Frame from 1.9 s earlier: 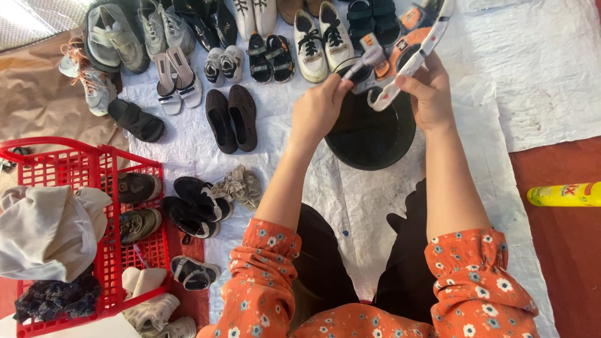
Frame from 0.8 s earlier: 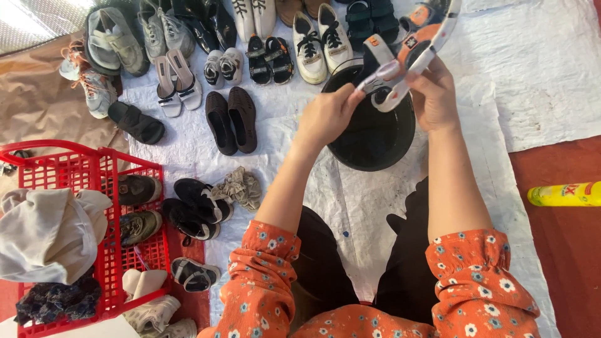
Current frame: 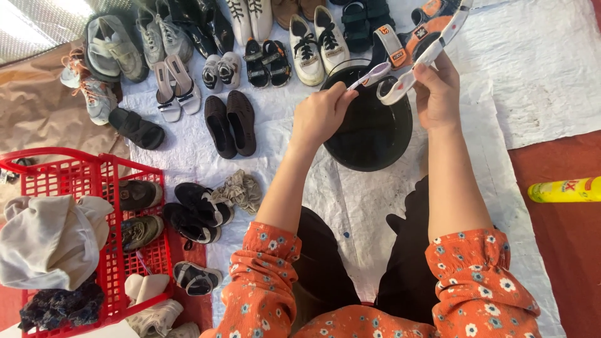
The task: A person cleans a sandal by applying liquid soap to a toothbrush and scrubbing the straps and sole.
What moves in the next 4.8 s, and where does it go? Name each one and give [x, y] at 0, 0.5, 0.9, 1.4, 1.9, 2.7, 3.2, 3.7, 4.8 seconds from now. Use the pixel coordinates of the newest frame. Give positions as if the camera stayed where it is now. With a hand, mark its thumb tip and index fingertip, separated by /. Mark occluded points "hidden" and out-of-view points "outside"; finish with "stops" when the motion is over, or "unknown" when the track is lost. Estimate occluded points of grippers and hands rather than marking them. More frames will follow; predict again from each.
orange and gray sandal with white sole: [421, 47] [424, 44] [422, 45] [415, 48] [425, 42] [432, 42] [432, 46] [399, 74] [379, 95]
white and purple toothbrush: [361, 81] [361, 81] [367, 82] [377, 82] [368, 78] [356, 72] [335, 71] [365, 75] [345, 54]
left hand: [354, 93]/[336, 104] [354, 91]/[335, 99] [359, 92]/[340, 98] [367, 92]/[347, 98] [360, 90]/[341, 99] [350, 86]/[335, 92] [332, 83]/[320, 91] [370, 96]/[371, 75] [347, 76]/[355, 66]
right hand: [415, 63]/[418, 39] [419, 62]/[421, 38] [422, 61]/[419, 41] [419, 60]/[415, 43] [420, 60]/[425, 33] [432, 57]/[431, 36] [442, 56]/[434, 47] [416, 58]/[394, 61] [381, 92]/[382, 68]

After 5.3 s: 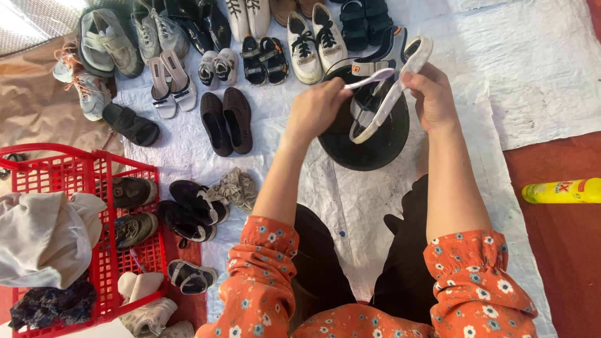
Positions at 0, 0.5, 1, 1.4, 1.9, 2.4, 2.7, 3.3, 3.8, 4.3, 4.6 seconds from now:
orange and gray sandal with white sole: [388, 86] [389, 85] [400, 79] [386, 74] [369, 80] [350, 93] [345, 84] [399, 37] [413, 42] [408, 41] [390, 42]
white and purple toothbrush: [361, 84] [361, 80] [343, 72] [325, 51] [321, 54] [355, 63] [357, 58] [356, 49] [376, 89] [382, 77] [385, 77]
left hand: [349, 92]/[336, 98] [350, 90]/[341, 94] [336, 83]/[329, 89] [335, 75]/[342, 71] [346, 75]/[342, 83] [360, 91]/[347, 84] [365, 91]/[350, 83] [358, 79]/[356, 83] [358, 101]/[346, 114] [367, 96]/[350, 104] [370, 96]/[353, 103]
right hand: [403, 74]/[401, 72] [394, 76]/[401, 73] [415, 71]/[417, 69] [392, 86]/[401, 55] [379, 104]/[394, 51] [373, 82]/[365, 86] [383, 76]/[359, 90] [468, 57]/[411, 46] [491, 57]/[425, 46] [486, 58]/[424, 40] [469, 61]/[417, 44]

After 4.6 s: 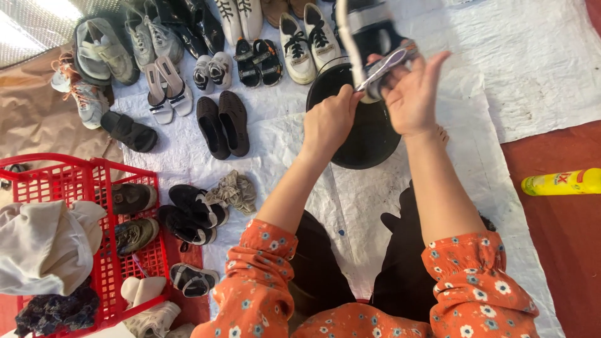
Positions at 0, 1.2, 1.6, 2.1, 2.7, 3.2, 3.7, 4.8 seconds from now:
orange and gray sandal with white sole: [374, 41] [386, 39] [386, 40] [387, 53] [386, 52] [359, 53] [353, 52] [378, 38]
white and purple toothbrush: [373, 76] [364, 77] [367, 78] [343, 62] [354, 75] [357, 90] [352, 89] [363, 78]
left hand: [358, 95]/[342, 103] [351, 97]/[335, 108] [356, 97]/[339, 106] [332, 86]/[327, 94] [342, 96]/[341, 115] [354, 86]/[370, 107] [348, 84]/[366, 107] [359, 95]/[363, 120]
right hand: [451, 58]/[401, 42] [473, 56]/[403, 32] [473, 56]/[405, 36] [464, 47]/[412, 50] [457, 47]/[414, 44] [414, 58]/[390, 54] [409, 63]/[366, 69] [410, 64]/[410, 51]

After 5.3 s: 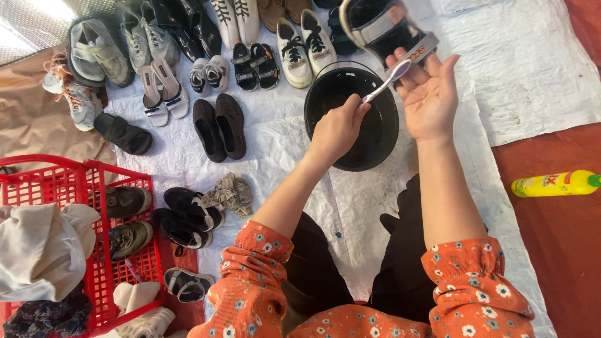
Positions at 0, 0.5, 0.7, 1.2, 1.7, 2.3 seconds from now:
orange and gray sandal with white sole: [387, 33] [343, 58] [351, 54] [363, 56] [368, 62] [384, 49]
white and purple toothbrush: [379, 89] [364, 74] [362, 74] [364, 71] [353, 78] [341, 76]
left hand: [365, 105]/[354, 114] [357, 97]/[350, 105] [355, 97]/[346, 113] [356, 93]/[350, 112] [343, 98]/[339, 124] [333, 90]/[331, 111]
right hand: [456, 58]/[414, 40] [409, 70]/[368, 57] [418, 68]/[372, 51] [398, 85]/[366, 57] [368, 95]/[357, 75] [403, 77]/[375, 56]

